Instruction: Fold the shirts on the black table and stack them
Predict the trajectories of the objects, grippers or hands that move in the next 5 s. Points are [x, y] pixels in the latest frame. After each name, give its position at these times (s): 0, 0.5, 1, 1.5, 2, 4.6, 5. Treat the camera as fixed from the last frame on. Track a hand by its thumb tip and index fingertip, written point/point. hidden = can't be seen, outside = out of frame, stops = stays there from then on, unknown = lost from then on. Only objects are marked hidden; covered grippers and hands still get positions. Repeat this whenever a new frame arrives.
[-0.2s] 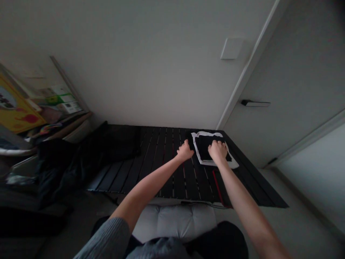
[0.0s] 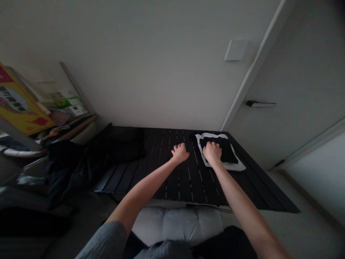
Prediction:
black T-shirt with neck label: [127, 143] [127, 143] [130, 145] [162, 166] [156, 168] [166, 151] [166, 141]
left hand: [188, 154]/[186, 145] [143, 152]/[141, 147] [141, 148]/[144, 148] [146, 153]/[146, 150] [158, 175]/[159, 176] [128, 137]/[129, 135] [142, 128]/[138, 121]
right hand: [206, 147]/[207, 146] [173, 156]/[174, 151] [167, 153]/[167, 151] [170, 151]/[170, 151] [156, 145]/[160, 143] [199, 132]/[197, 134] [187, 127]/[190, 124]

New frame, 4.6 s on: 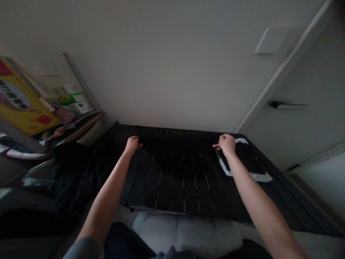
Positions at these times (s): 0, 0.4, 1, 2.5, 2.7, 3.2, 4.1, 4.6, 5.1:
black T-shirt with neck label: [181, 155] [178, 143] [178, 143] [179, 173] [179, 177] [174, 173] [174, 175] [184, 175] [185, 176]
left hand: [139, 138]/[140, 137] [153, 128]/[149, 121] [167, 143]/[167, 142] [128, 179]/[128, 181] [128, 189]/[126, 194] [144, 180]/[139, 171] [129, 189]/[132, 179] [167, 209]/[173, 188] [166, 191]/[166, 180]
right hand: [219, 136]/[217, 138] [203, 129]/[206, 125] [186, 141]/[186, 140] [233, 184]/[233, 181] [233, 194]/[229, 190] [180, 165]/[179, 158] [162, 131]/[163, 128] [172, 137]/[174, 127] [171, 139]/[173, 138]

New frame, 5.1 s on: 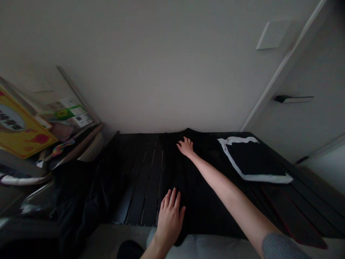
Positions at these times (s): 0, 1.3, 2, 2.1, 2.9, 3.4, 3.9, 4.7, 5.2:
black T-shirt with neck label: [198, 185] [198, 184] [200, 182] [199, 182] [196, 183] [191, 185] [191, 186] [191, 192] [192, 199]
left hand: [181, 206]/[180, 192] [183, 180]/[180, 168] [251, 204]/[247, 193] [271, 217]/[254, 202] [252, 232]/[241, 226] [185, 226]/[183, 215] [156, 236]/[177, 212] [160, 246]/[181, 232] [173, 210]/[168, 215]
right hand: [178, 145]/[179, 143] [203, 141]/[207, 136] [223, 134]/[219, 127] [222, 134]/[219, 126] [214, 130]/[212, 120] [182, 138]/[181, 130] [207, 193]/[193, 185] [231, 238]/[211, 240] [221, 210]/[211, 208]

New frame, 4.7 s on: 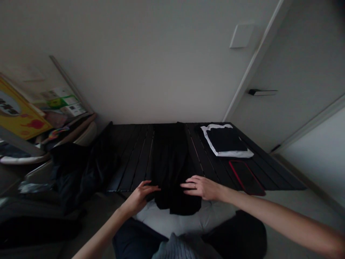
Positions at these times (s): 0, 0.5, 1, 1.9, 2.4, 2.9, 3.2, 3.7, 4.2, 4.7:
black T-shirt with neck label: [172, 165] [172, 169] [172, 157] [183, 157] [231, 134] [225, 144] stops
black shirt with small white logo: [82, 169] [82, 169] [82, 169] [82, 169] [82, 169] [82, 169] [82, 169] [82, 169] [84, 172] [144, 157]
left hand: [144, 200]/[161, 191] [154, 173]/[150, 178] [155, 142]/[147, 135] [176, 149]/[170, 134] [209, 129]/[195, 114] unknown
right hand: [199, 193]/[183, 195] [190, 171]/[183, 171] [182, 140]/[189, 132] [192, 138]/[186, 134] [234, 118]/[236, 108] [201, 140]/[201, 131] [187, 148]/[188, 140] [176, 153]/[178, 147] [176, 153]/[178, 148] [179, 149]/[180, 145]

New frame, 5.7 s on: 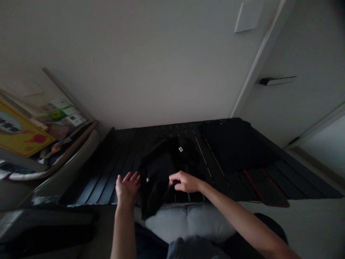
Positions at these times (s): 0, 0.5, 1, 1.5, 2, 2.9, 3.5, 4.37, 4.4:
black shirt with small white logo: [167, 169] [178, 180] [176, 178] [169, 182] [172, 182] [170, 181] [174, 184] [172, 174] [172, 174]
left hand: [123, 174]/[134, 169] [173, 158]/[171, 145] [144, 155]/[146, 150] [125, 169]/[120, 160] [164, 154]/[164, 152] [168, 166]/[167, 160] [169, 170]/[159, 168] [175, 152]/[185, 141] [173, 152]/[183, 141]
right hand: [176, 189]/[174, 190] [196, 165]/[193, 163] [200, 162]/[201, 158] [207, 155]/[211, 152] [201, 154]/[205, 148] [184, 160]/[182, 147] [195, 159]/[197, 158] [180, 160]/[186, 168] [183, 156]/[188, 163]

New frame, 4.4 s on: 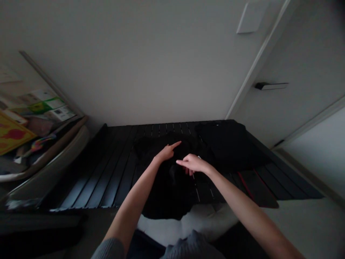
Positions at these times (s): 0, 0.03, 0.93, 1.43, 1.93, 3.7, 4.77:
black shirt with small white logo: [168, 176] [168, 176] [161, 176] [170, 172] [170, 169] [168, 174] [165, 173]
left hand: [171, 152]/[182, 142] [169, 153]/[180, 142] [115, 151]/[106, 142] [132, 143]/[133, 139] [140, 138]/[133, 129] [116, 193]/[120, 185] [94, 143]/[93, 140]
right hand: [177, 162]/[182, 170] [179, 157]/[184, 165] [189, 136]/[189, 134] [191, 121]/[192, 118] [182, 131]/[185, 123] [209, 170]/[206, 163] [184, 174]/[181, 165]

